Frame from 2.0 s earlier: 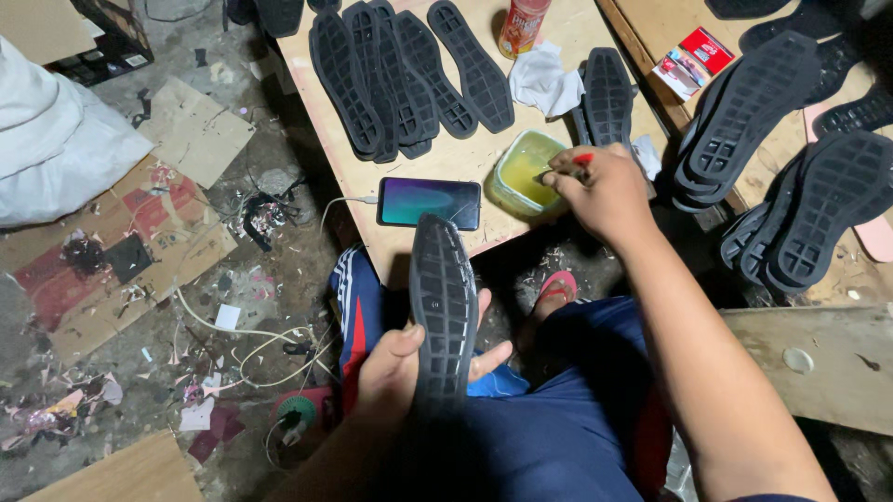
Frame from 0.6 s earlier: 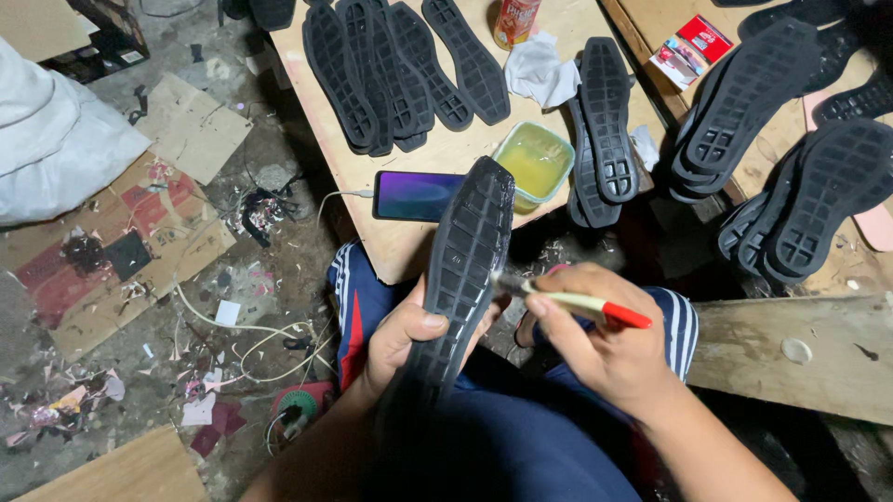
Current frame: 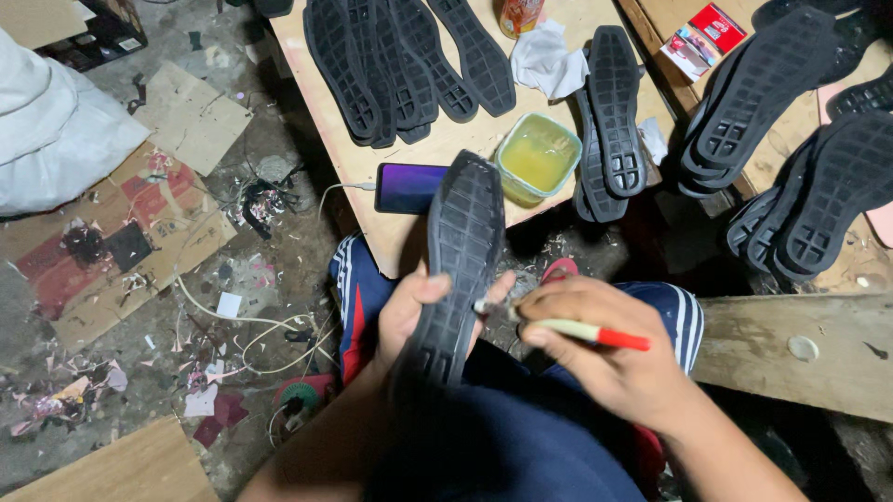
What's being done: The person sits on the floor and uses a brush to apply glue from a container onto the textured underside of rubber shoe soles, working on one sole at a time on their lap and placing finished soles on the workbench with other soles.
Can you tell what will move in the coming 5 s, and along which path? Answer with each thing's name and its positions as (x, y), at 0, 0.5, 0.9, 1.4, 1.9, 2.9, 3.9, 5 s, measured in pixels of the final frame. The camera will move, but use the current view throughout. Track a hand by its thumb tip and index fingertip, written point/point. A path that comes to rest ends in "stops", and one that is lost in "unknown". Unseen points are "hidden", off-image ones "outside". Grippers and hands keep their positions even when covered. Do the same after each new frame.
black rubber shoe sole: (451, 279) (465, 273) (455, 273) (471, 264) (472, 254) (425, 241) (496, 193) (507, 205)
red-tipped glue brush: (561, 326) (594, 293) (613, 326) (569, 339) (558, 395) (581, 170) (580, 319) (555, 385)
left hand: (439, 277)/(477, 230) (442, 284)/(501, 279) (426, 253)/(474, 229) (452, 279)/(477, 190) (448, 270)/(480, 191) (408, 275)/(428, 192) (471, 242)/(492, 148) (485, 238)/(508, 147)
right hand: (538, 336)/(539, 311) (559, 299)/(565, 275) (567, 331)/(571, 308) (549, 359)/(544, 335) (534, 391)/(531, 368) (568, 178)/(571, 169) (560, 327)/(559, 302) (539, 393)/(528, 367)

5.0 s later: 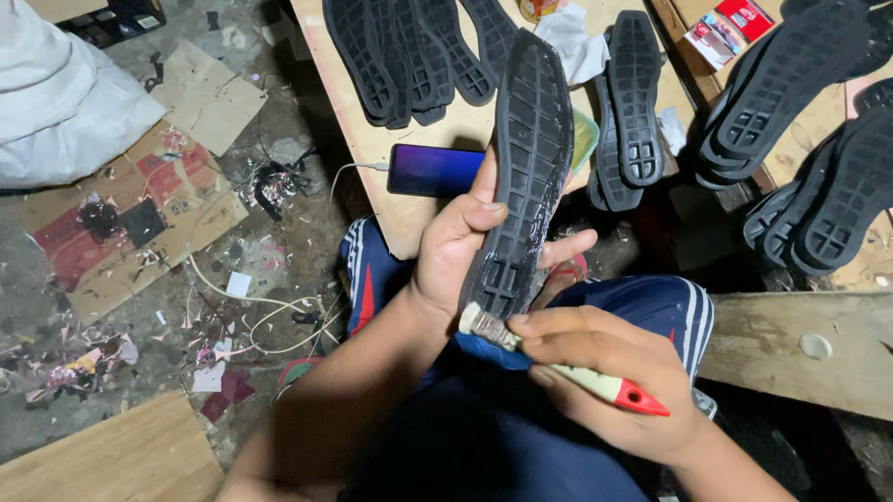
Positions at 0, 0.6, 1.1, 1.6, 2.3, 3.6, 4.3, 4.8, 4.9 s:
black rubber shoe sole: (522, 184) (526, 172) (527, 179) (539, 220) (435, 253) (503, 247) (513, 267) (510, 289) (507, 285)
red-tipped glue brush: (564, 364) (580, 357) (588, 357) (587, 316) (576, 138) (581, 266) (585, 299) (675, 219) (678, 237)
left hand: (499, 216)/(525, 126) (498, 198)/(525, 108) (496, 205)/(526, 121) (454, 197)/(547, 176) (311, 223)/(467, 171) (437, 187)/(506, 147) (445, 204)/(533, 176) (435, 218)/(536, 203) (426, 219)/(528, 204)
right hand: (546, 372)/(537, 344) (560, 366)/(552, 348) (565, 365)/(565, 342) (546, 318)/(552, 297) (567, 151)/(573, 136) (545, 267)/(548, 259) (546, 301)/(552, 283) (631, 214)/(645, 202) (622, 234)/(636, 222)

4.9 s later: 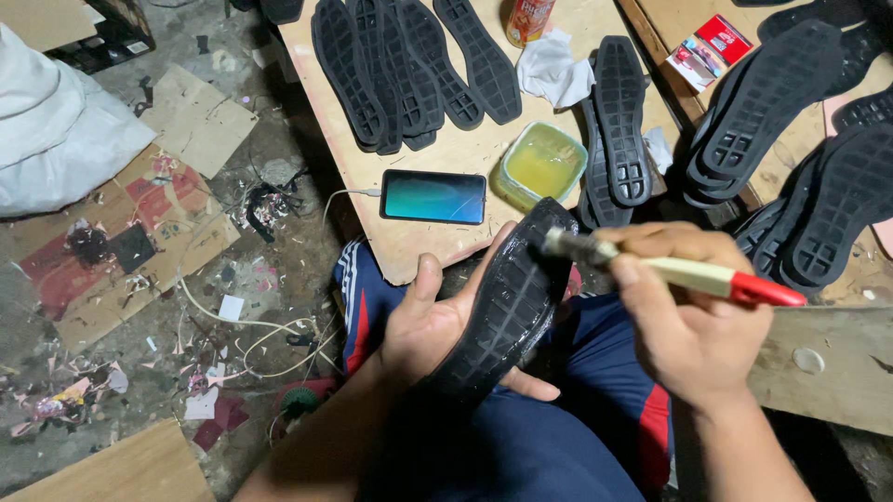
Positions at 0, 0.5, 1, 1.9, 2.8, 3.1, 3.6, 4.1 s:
black rubber shoe sole: (502, 315) (503, 326) (488, 319) (482, 298) (482, 235) (479, 214) (498, 194) (477, 181)
red-tipped glue brush: (670, 269) (664, 222) (678, 249) (552, 332) (528, 371) (527, 384) (520, 377) (568, 367)
left hand: (419, 252)/(520, 232) (426, 275)/(519, 249) (411, 275)/(507, 251) (414, 258)/(503, 243) (411, 190)/(503, 176) (399, 171)/(496, 156) (421, 150)/(518, 134) (388, 135)/(487, 118)
right hand: (614, 265)/(627, 253) (626, 222)/(635, 211) (638, 243)/(646, 235) (540, 314)/(537, 300) (496, 374)/(499, 355) (504, 391)/(500, 365) (504, 386)/(495, 354) (540, 374)/(536, 362)

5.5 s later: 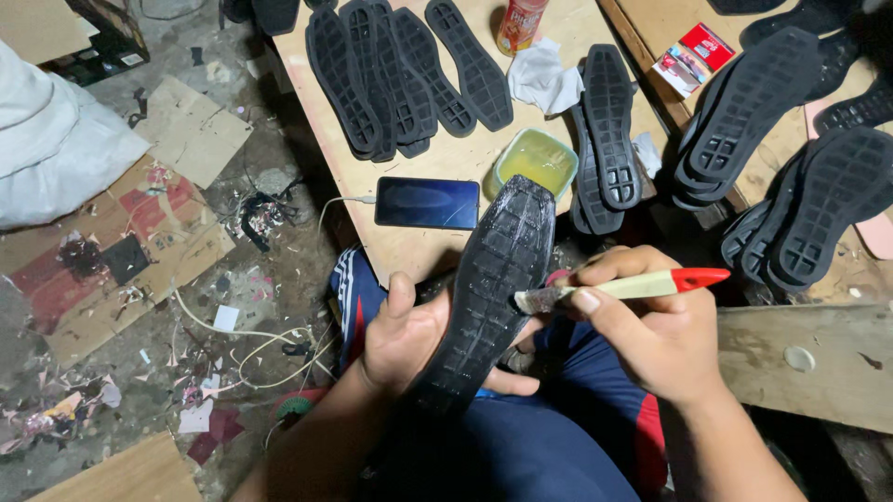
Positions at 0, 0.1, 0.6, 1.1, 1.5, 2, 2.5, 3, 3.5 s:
black rubber shoe sole: (479, 310) (480, 313) (482, 327) (485, 338) (481, 330) (439, 302) (445, 292) (448, 261) (431, 219)
red-tipped glue brush: (621, 289) (648, 256) (699, 224) (622, 264) (647, 226) (674, 162) (603, 156) stops
left hand: (393, 271)/(517, 263) (391, 277)/(520, 271) (394, 298)/(509, 286) (419, 317)/(513, 293) (415, 320)/(500, 281) (369, 280)/(463, 258) (386, 274)/(470, 248) (386, 234)/(459, 201) (442, 248)/(400, 168)
right hand: (592, 294)/(594, 276) (617, 267)/(621, 249) (669, 224)/(676, 212) (587, 263)/(595, 242) (621, 230)/(620, 226) (665, 151)/(655, 150) (619, 134)/(612, 152) (549, 280)/(541, 246) (488, 351)/(530, 253)

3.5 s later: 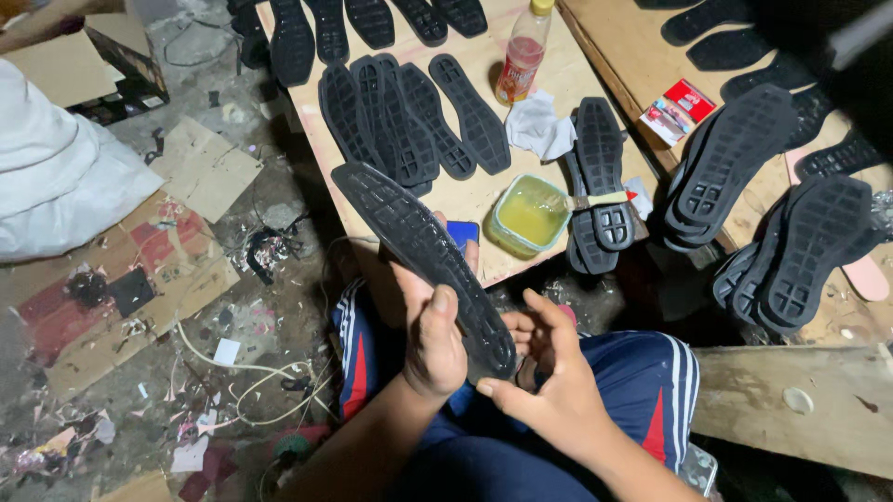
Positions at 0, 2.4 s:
black rubber shoe sole: (433, 262) outside
left hand: (442, 290)/(404, 213) (414, 336)/(413, 334)
right hand: (487, 391)/(527, 293) outside

